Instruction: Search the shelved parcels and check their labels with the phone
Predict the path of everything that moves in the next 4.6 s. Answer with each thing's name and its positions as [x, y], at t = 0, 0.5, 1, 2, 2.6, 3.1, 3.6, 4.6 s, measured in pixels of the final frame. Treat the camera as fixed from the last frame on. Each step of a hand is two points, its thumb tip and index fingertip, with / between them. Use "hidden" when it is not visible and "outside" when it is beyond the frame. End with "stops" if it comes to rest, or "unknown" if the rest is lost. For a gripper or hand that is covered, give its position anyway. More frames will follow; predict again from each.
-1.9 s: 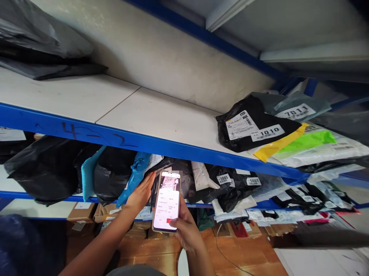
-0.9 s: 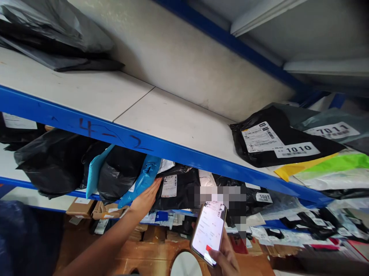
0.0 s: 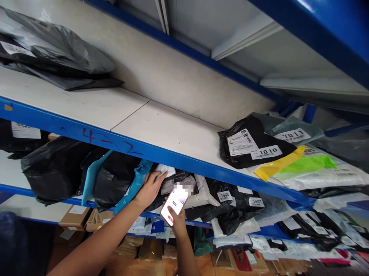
smartphone: [175, 203] [199, 251] [204, 244] [178, 179] [178, 180] [170, 198] [163, 217] [166, 228]
flat black parcel: [158, 195] [181, 193] [177, 191] [160, 191] [160, 190] [184, 188] [179, 186] [179, 186]
white plastic parcel: [165, 171] [173, 176] [152, 167] [151, 167] [151, 166] [151, 168] [151, 169] [155, 168]
teal plastic parcel: [135, 184] [144, 183] [133, 182] [133, 182] [133, 182] [133, 182] [133, 182] [130, 182]
left hand: [160, 181]/[166, 173] [160, 186]/[170, 186] [172, 192]/[162, 173] [169, 196]/[162, 190] [169, 196]/[162, 190] [168, 193]/[164, 179] [163, 190]/[165, 178] [154, 174]/[148, 166]
right hand: [168, 206]/[170, 199] [206, 248]/[196, 234] [211, 232]/[188, 233] [182, 169]/[169, 175] [182, 169]/[169, 175] [174, 209]/[171, 186] [168, 238]/[165, 199] [176, 249]/[164, 214]

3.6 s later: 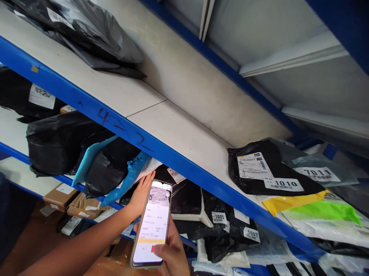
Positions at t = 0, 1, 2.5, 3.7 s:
smartphone: [153, 223] [153, 236] [146, 181] [146, 194]
white plastic parcel: [150, 167] [155, 168] [167, 185] [167, 185]
left hand: [156, 192]/[161, 181] [152, 174]/[148, 163] [135, 186]/[134, 167] [132, 186]/[134, 167]
right hand: [154, 251]/[159, 204] [161, 266]/[154, 220] [158, 175]/[150, 172] [141, 213]/[154, 184]

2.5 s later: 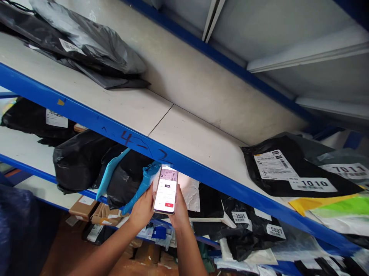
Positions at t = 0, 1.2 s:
smartphone: [166, 189] [170, 204]
right hand: [177, 183]/[167, 179] [170, 224]/[175, 192]

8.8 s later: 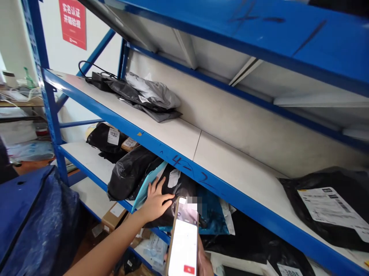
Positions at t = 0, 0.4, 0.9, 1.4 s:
smartphone: [184, 239] [164, 187] [165, 183] [165, 182]
bulky black parcel: [178, 193] [184, 195] stops
left hand: [170, 200]/[174, 197] [167, 208]/[169, 184] [166, 204]/[169, 186] [166, 204]/[169, 186]
right hand: [195, 233]/[187, 218] [171, 181]/[171, 182] [173, 174]/[174, 172] [173, 174]/[173, 173]

